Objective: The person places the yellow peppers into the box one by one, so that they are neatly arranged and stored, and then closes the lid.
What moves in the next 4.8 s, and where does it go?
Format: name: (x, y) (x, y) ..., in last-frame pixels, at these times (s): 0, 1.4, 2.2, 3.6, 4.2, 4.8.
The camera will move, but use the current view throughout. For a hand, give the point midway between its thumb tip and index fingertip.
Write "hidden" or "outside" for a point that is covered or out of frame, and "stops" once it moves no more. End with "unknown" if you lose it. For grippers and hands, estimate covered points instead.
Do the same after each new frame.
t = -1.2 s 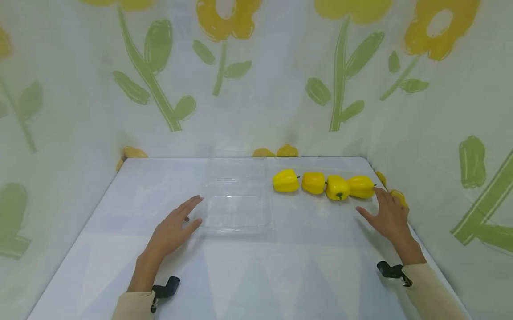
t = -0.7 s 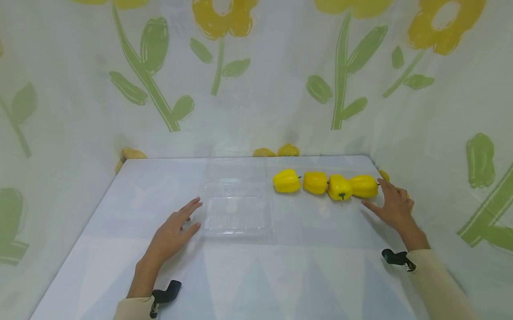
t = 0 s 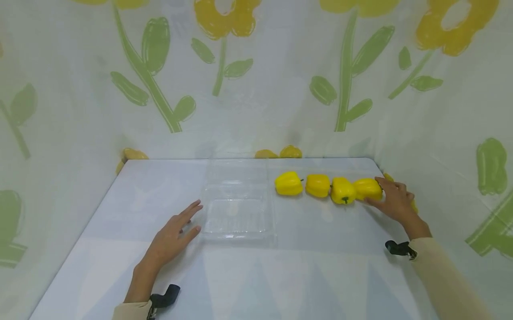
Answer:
yellow bell pepper: (368, 189) (376, 189) (349, 189) (309, 190) (294, 191) (281, 192)
right hand: (370, 188) (383, 188) (355, 189) (313, 190) (298, 192) (285, 192)

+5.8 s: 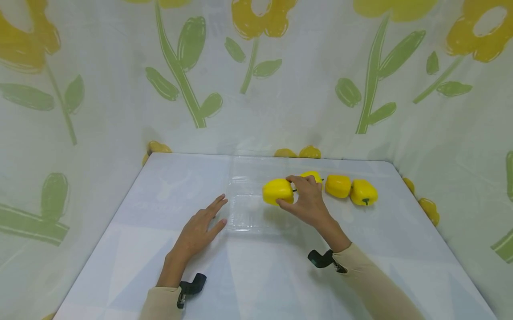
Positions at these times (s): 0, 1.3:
yellow bell pepper: (277, 192) (254, 193)
right hand: (280, 192) (254, 192)

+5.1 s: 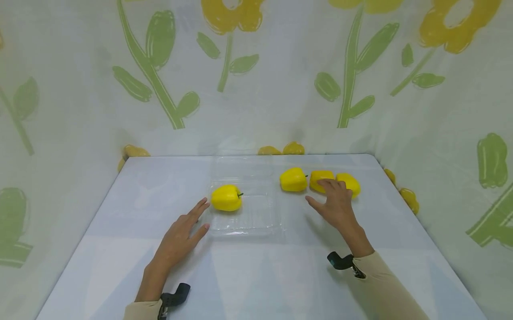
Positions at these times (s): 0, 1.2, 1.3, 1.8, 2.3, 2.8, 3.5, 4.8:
yellow bell pepper: (350, 185) (346, 186) (347, 185) (347, 184) (351, 186) (354, 188) (349, 191) (327, 187)
right hand: (311, 191) (348, 186) (349, 186) (348, 185) (353, 186) (357, 189) (352, 192) (330, 190)

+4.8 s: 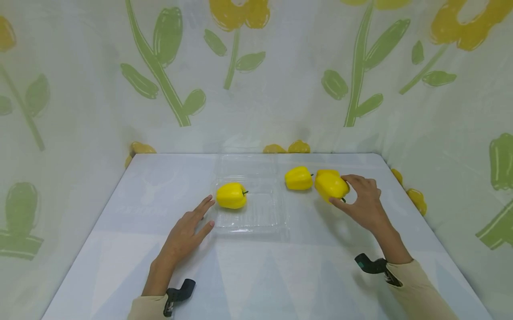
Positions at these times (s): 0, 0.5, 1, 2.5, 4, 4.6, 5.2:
yellow bell pepper: (333, 187) (319, 187) (309, 186) (272, 185) (262, 192) stops
right hand: (336, 190) (323, 190) (312, 190) (277, 186) (265, 192) stops

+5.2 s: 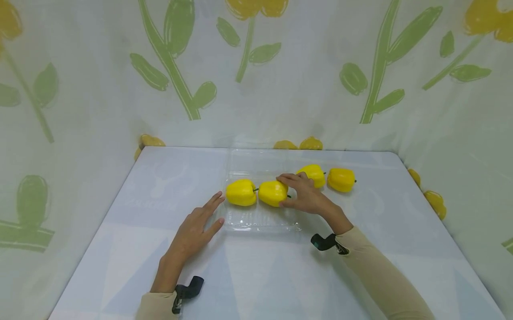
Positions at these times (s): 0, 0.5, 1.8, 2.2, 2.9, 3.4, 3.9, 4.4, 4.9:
right hand: (276, 192) (281, 189) (321, 181) (330, 179) (343, 179) (346, 180) stops

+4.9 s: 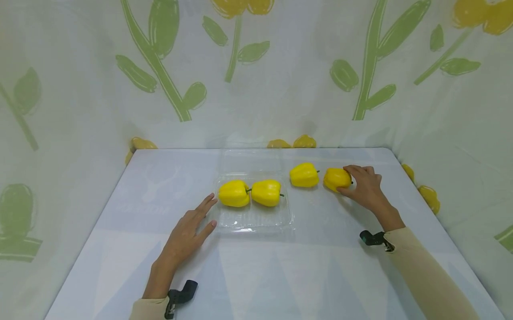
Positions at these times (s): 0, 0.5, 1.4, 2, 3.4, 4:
darker yellow bell pepper: (337, 180) (340, 180) (340, 184) (333, 188) (303, 195) (284, 198)
right hand: (341, 179) (343, 181) (343, 186) (335, 190) (306, 197) (287, 200)

